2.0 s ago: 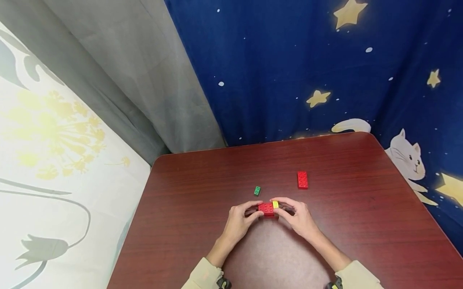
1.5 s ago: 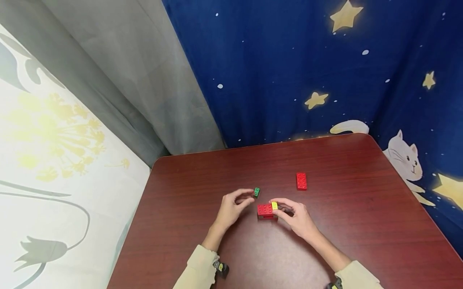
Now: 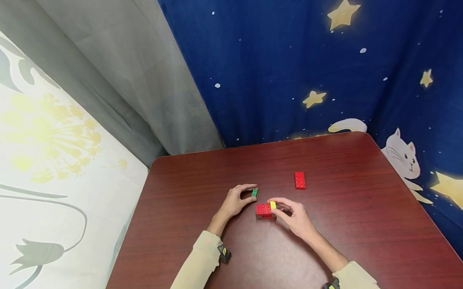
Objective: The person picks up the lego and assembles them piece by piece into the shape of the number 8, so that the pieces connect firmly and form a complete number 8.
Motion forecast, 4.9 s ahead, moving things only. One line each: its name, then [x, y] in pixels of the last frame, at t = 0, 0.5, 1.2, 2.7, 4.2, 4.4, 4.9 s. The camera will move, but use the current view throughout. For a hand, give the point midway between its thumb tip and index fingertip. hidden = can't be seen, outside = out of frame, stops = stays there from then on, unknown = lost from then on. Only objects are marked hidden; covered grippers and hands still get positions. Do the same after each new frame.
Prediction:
small green lego brick: [255, 193] [252, 196] [253, 201] [258, 206] stops
left hand: [253, 193] [250, 197] [251, 202] [257, 208] stops

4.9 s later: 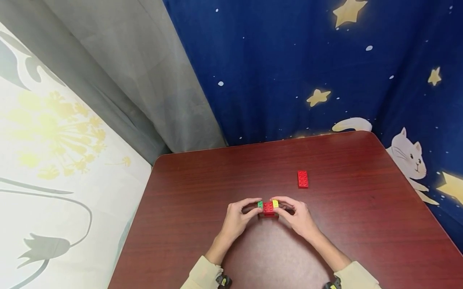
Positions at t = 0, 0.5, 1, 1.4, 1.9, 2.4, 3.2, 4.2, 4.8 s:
red lego brick: [303, 179] [303, 179] [303, 179] [303, 179] [303, 178] [297, 181] [279, 194] [268, 200] [268, 201]
right hand: [269, 205] [269, 205] [286, 188] [301, 178] [299, 179] [295, 183] [279, 197] [270, 202] [270, 202]

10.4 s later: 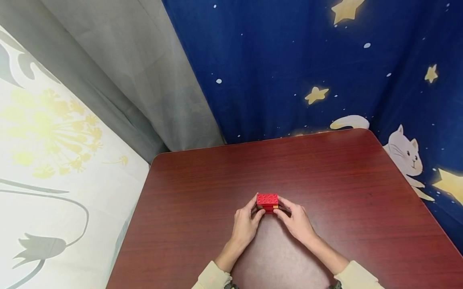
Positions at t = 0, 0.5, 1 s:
red lego brick: [268, 199] [267, 186] [265, 180]
red and yellow lego assembly: [268, 209] [268, 201] [266, 195]
left hand: [257, 202] [257, 195] [256, 191]
right hand: [271, 204] [271, 197] [269, 191]

